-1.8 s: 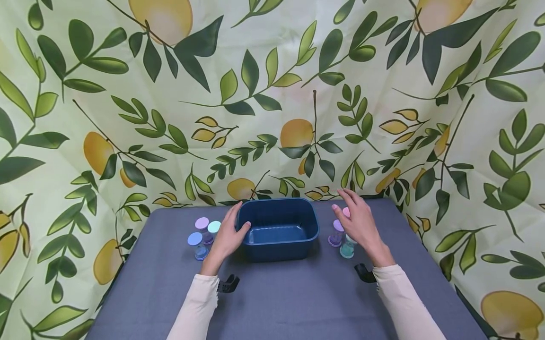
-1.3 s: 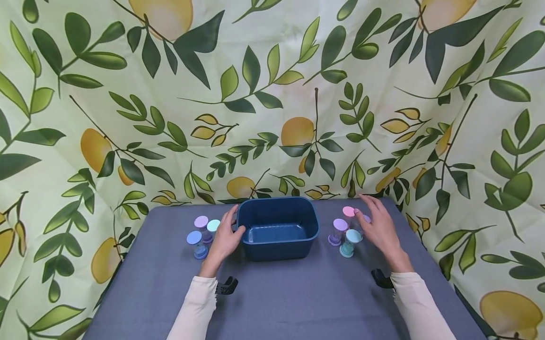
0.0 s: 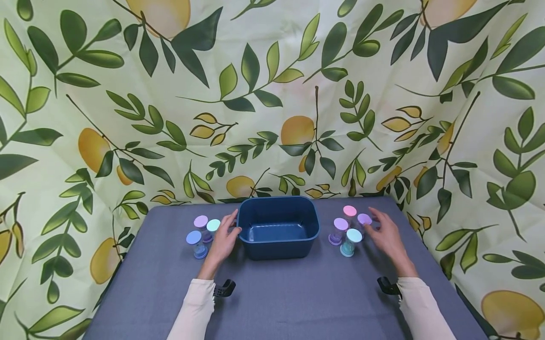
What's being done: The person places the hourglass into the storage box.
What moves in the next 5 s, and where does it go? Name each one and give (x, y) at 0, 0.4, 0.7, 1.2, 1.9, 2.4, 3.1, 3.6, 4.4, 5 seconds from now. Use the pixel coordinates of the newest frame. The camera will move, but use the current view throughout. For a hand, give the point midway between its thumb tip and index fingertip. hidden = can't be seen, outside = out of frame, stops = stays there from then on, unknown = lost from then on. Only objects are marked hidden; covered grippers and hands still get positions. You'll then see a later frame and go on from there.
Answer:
purple hourglass: (361, 225) (361, 224) (361, 224) (365, 224) (367, 211) (359, 202) (334, 197) (313, 198) (276, 202) (263, 207)
right hand: (372, 217) (370, 220) (368, 221) (374, 218) (377, 204) (367, 193) (340, 188) (317, 188) (277, 193) (263, 199)

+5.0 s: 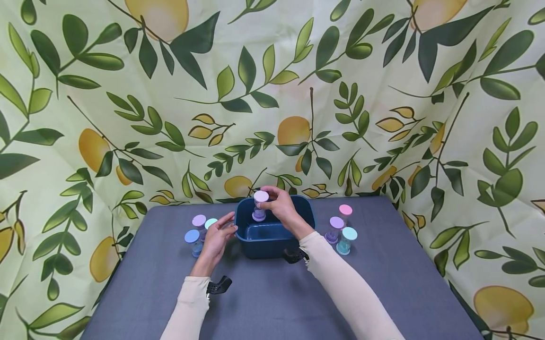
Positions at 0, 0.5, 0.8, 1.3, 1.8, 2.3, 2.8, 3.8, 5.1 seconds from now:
purple hourglass: (260, 206) (256, 211) (253, 215) (254, 218) stops
right hand: (260, 198) (256, 206) (255, 209) (255, 215) (255, 217) (255, 217) (255, 216) (304, 202) (353, 212)

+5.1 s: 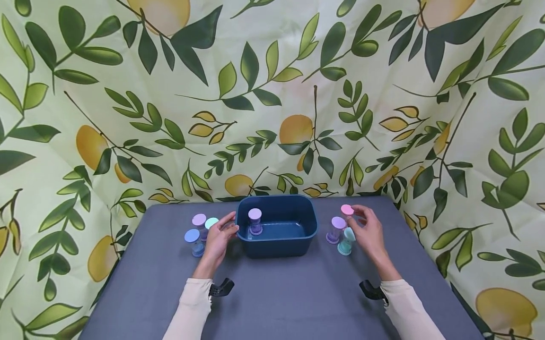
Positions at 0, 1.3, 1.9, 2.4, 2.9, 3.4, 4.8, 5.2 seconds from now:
teal hourglass: (347, 242) (348, 241) (350, 241) (355, 239) (352, 234) (344, 226) (301, 199) (288, 201)
right hand: (355, 212) (354, 235) (357, 236) (362, 233) (358, 227) (351, 219) (306, 192) (291, 194)

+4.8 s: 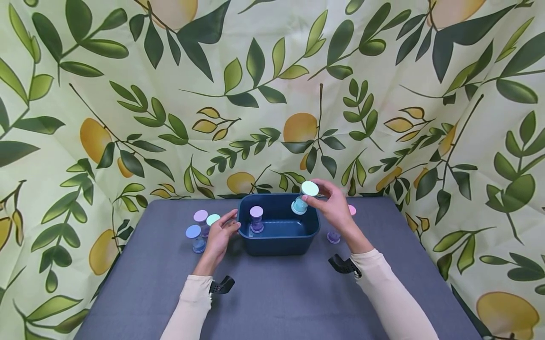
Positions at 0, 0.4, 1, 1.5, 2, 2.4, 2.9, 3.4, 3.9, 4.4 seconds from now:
teal hourglass: (304, 197) (291, 200) (277, 206) (273, 209) (271, 213) (271, 216) stops
right hand: (309, 191) (295, 192) (278, 200) (274, 204) (273, 208) (272, 211) (273, 214) (274, 214) (280, 210) (288, 207)

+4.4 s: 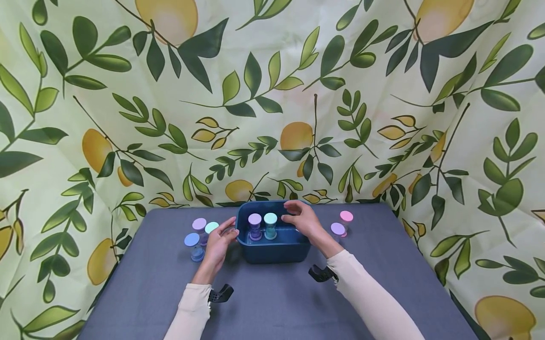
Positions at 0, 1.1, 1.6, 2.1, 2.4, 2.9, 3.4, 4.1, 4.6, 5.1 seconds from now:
pink hourglass: (344, 222) (344, 222) (344, 222) (344, 222) (344, 222) (344, 222) (344, 221) (350, 215) (348, 203) (336, 198)
right hand: (286, 213) (329, 205) (354, 206) (362, 214) (359, 218) (353, 220) (350, 220) (358, 209) (356, 195) (343, 190)

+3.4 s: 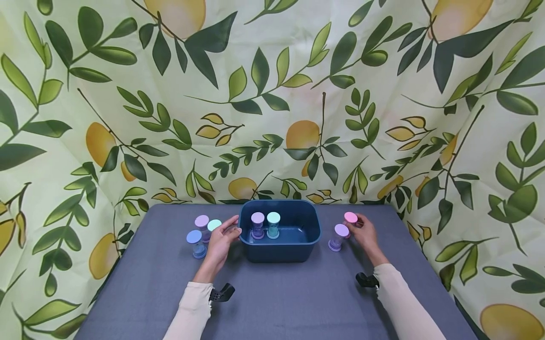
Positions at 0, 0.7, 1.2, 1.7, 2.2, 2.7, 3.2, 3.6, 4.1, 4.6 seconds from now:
pink hourglass: (348, 223) (355, 217) (354, 204) (342, 199) (323, 203) (306, 210) (297, 214) (293, 215) (291, 217) (289, 220)
right hand: (355, 221) (363, 211) (362, 196) (349, 192) (328, 195) (308, 202) (300, 209) (294, 210) (293, 213) (292, 217)

